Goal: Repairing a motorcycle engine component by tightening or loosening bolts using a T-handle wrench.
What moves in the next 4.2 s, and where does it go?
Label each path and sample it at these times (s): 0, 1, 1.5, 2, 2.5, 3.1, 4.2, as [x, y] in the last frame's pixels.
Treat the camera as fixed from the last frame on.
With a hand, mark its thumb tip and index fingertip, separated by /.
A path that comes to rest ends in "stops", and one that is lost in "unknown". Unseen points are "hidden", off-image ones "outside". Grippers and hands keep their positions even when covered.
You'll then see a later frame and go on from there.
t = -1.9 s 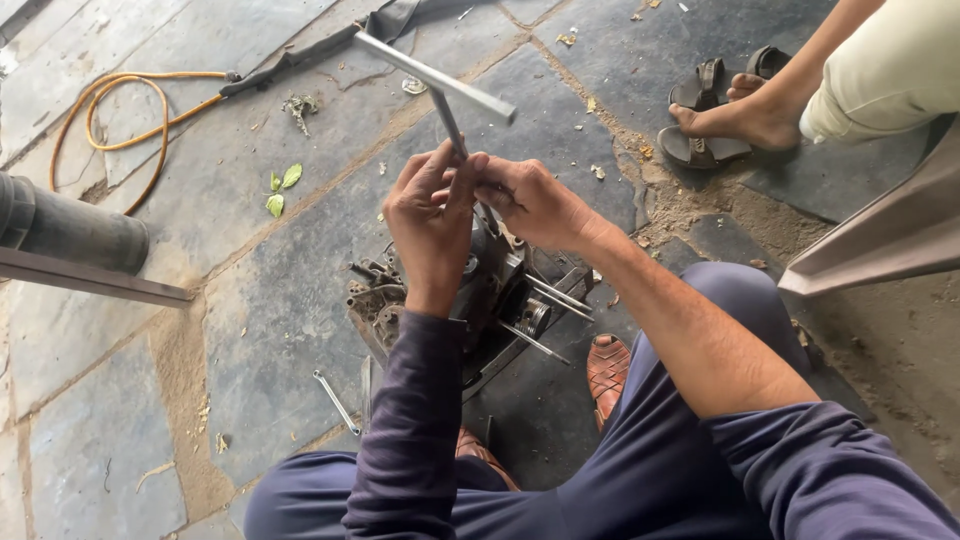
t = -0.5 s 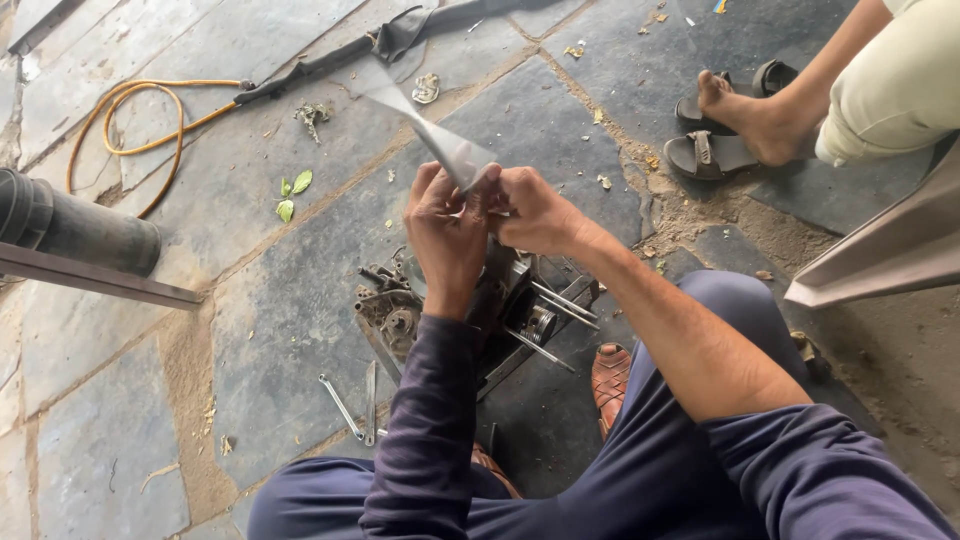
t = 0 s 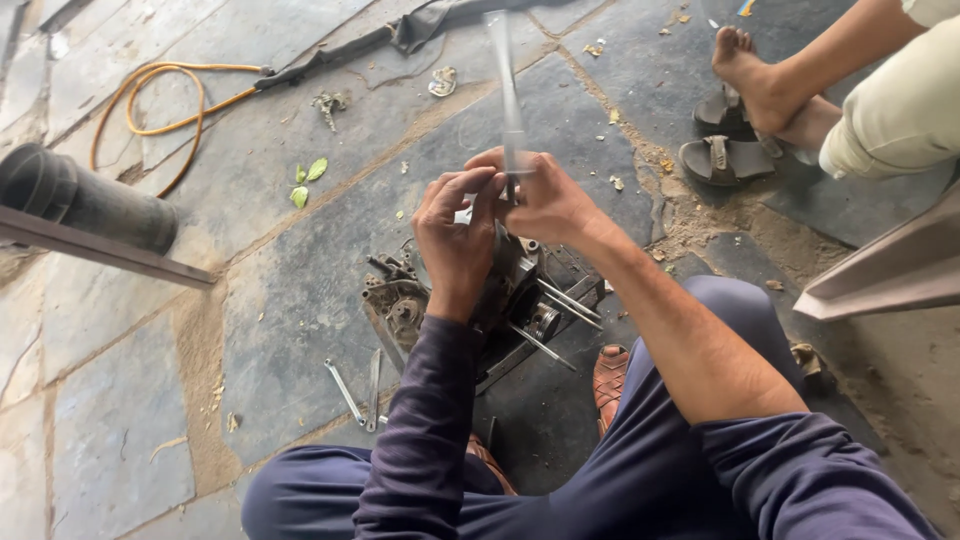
steel T-handle wrench: [511, 172] [486, 145] [490, 129] [498, 151] [524, 164] [508, 169] [535, 136]
left hand: [501, 180]/[490, 169] [495, 159]/[489, 146] [506, 163]/[502, 155] [530, 200]/[520, 180] [520, 209]/[533, 191] [524, 191]/[525, 177] [533, 184]/[531, 167]
right hand: [488, 201]/[475, 171] [502, 157]/[494, 116] [492, 50]/[485, 97] [488, 132]/[476, 132] [509, 193]/[512, 171] [498, 168]/[497, 141] [505, 159]/[504, 126]

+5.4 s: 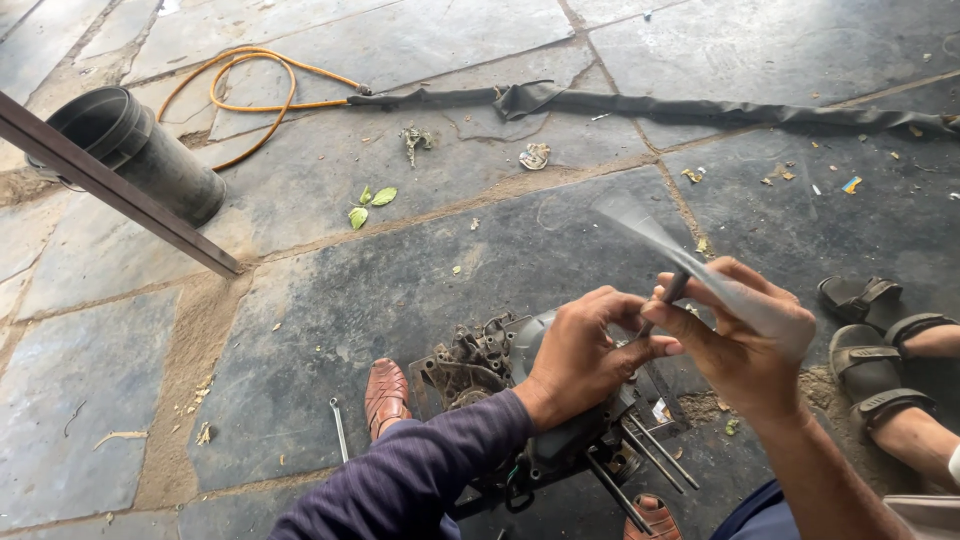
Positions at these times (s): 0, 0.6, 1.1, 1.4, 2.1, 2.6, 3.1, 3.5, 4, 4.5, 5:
steel T-handle wrench: [672, 293] [676, 282] [678, 293] [673, 291] [680, 304] [677, 289] [692, 282] [727, 283] [766, 260] [775, 255] [756, 261]
left hand: [670, 349]/[653, 321] [674, 345]/[663, 303] [669, 344]/[664, 308] [657, 339]/[657, 313] [660, 347]/[653, 323] [662, 339]/[653, 316] [627, 376]/[621, 369] [626, 372]/[620, 365] [582, 285]/[579, 280] [585, 312]/[587, 310] [589, 312]/[593, 307]
right hand: [665, 310]/[675, 280] [674, 299]/[679, 272] [668, 309]/[675, 285] [664, 316]/[666, 276] [652, 309]/[667, 283] [660, 304]/[654, 267] [690, 293]/[674, 259] [730, 290]/[719, 258] [759, 271]/[756, 239] [760, 266]/[757, 238] [740, 270]/[743, 242]

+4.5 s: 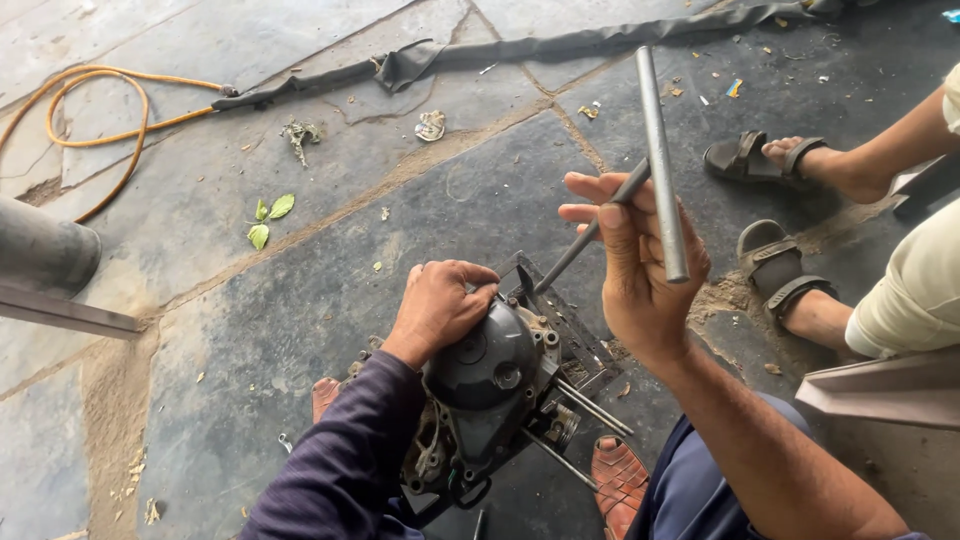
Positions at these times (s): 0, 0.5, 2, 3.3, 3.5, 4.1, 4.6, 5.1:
steel T-handle wrench: [622, 195] [604, 206] [611, 209] [554, 236] [543, 239] [435, 244] [411, 252] [398, 240]
left hand: [491, 285]/[495, 282] [494, 285]/[500, 278] [494, 287]/[490, 280] [437, 318]/[430, 322] [438, 319]/[432, 319] [428, 322]/[430, 302] [406, 326]/[424, 302] [419, 307]/[406, 277]
right hand: [611, 209]/[603, 181] [592, 218]/[589, 190] [603, 215]/[605, 191] [552, 231]/[558, 196] [545, 241]/[547, 209] [429, 248]/[432, 219] [373, 266]/[358, 249] [385, 248]/[387, 241]

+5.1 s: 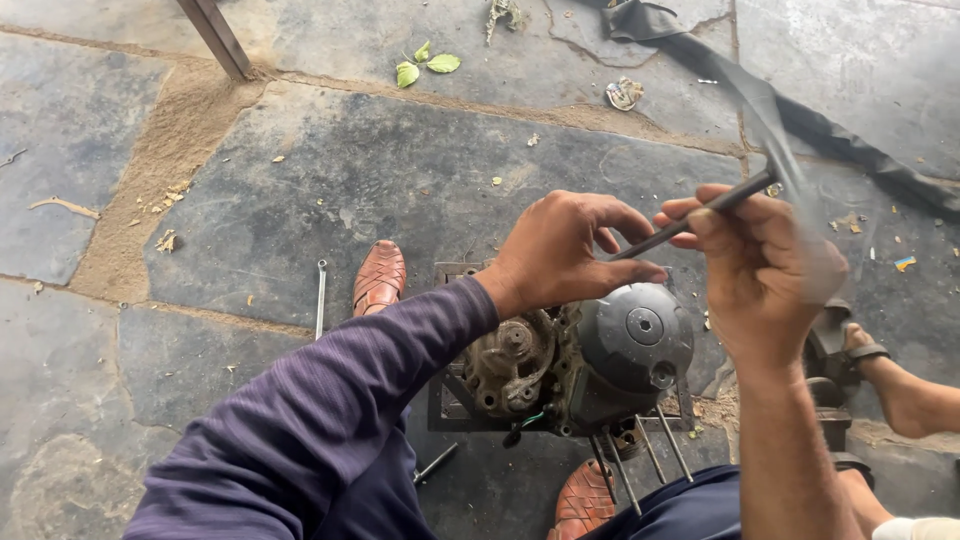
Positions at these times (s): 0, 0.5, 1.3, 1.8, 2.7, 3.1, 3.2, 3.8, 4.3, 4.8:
steel T-handle wrench: [705, 212] [678, 239] [699, 233] [701, 211] [682, 222] [689, 205] [697, 204] [698, 206] [699, 213] [697, 219]
left hand: [659, 282]/[656, 242] [652, 259]/[664, 231] [662, 267]/[649, 247] [658, 253]/[664, 234] [662, 258]/[632, 242] [647, 238]/[655, 226] [650, 241]/[657, 230] [659, 253]/[660, 234] [662, 257]/[659, 236] [595, 285]/[603, 262]
right hand: [702, 213]/[696, 204] [697, 223]/[713, 208] [673, 221]/[692, 211] [699, 201]/[698, 186] [662, 227]/[678, 213] [684, 210]/[701, 160] [675, 214]/[703, 153] [678, 211]/[707, 155] [673, 210]/[697, 157] [683, 212]/[705, 164]

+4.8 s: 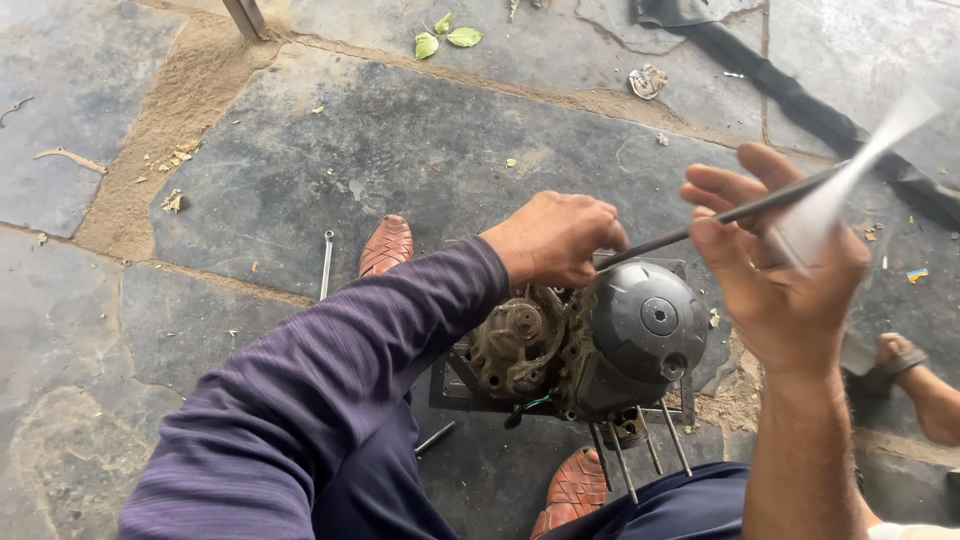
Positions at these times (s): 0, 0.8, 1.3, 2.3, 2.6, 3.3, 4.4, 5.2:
steel T-handle wrench: [735, 214] [770, 220] [821, 235] [859, 250] [860, 251] [724, 258] [681, 222] [684, 231]
left hand: [612, 277]/[622, 255] [583, 263]/[608, 258] [587, 254]/[593, 265] [575, 297]/[585, 300] [570, 293]/[576, 296] [588, 301]/[603, 291] [622, 286]/[632, 278] [634, 290]/[634, 270]
right hand: [721, 207]/[748, 157] [731, 215]/[774, 169] [778, 216]/[821, 177] [817, 225]/[884, 180] [816, 225]/[887, 178] [691, 264]/[717, 197] [660, 244]/[675, 206] [659, 236]/[682, 212]

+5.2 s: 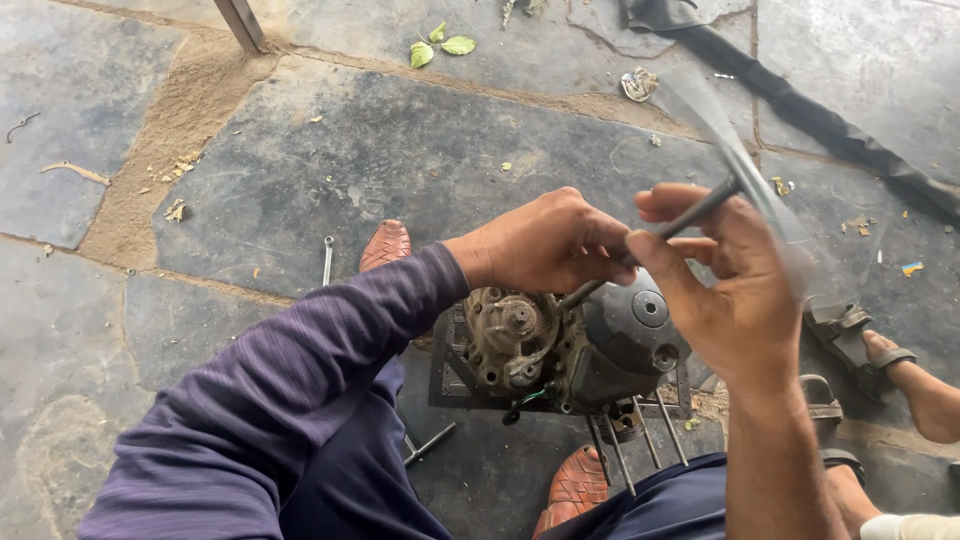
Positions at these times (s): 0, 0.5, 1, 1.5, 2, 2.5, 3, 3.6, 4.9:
steel T-handle wrench: [672, 226] [680, 227] [676, 228] [675, 239] [690, 252] [686, 232] [682, 227] [678, 217] [693, 216]
left hand: [626, 286]/[626, 267] [626, 279]/[638, 260] [634, 294]/[627, 266] [643, 303]/[611, 268] [649, 296]/[648, 277] [653, 293]/[656, 267] [647, 272]/[653, 251] [644, 277]/[653, 257] [663, 284]/[668, 249]
right hand: [646, 231]/[668, 207] [646, 231]/[660, 207] [654, 225]/[676, 210] [791, 234]/[718, 221] [721, 196]/[694, 206] [653, 233]/[674, 212] [689, 230]/[689, 192] [694, 214]/[699, 183] [691, 213]/[702, 169]

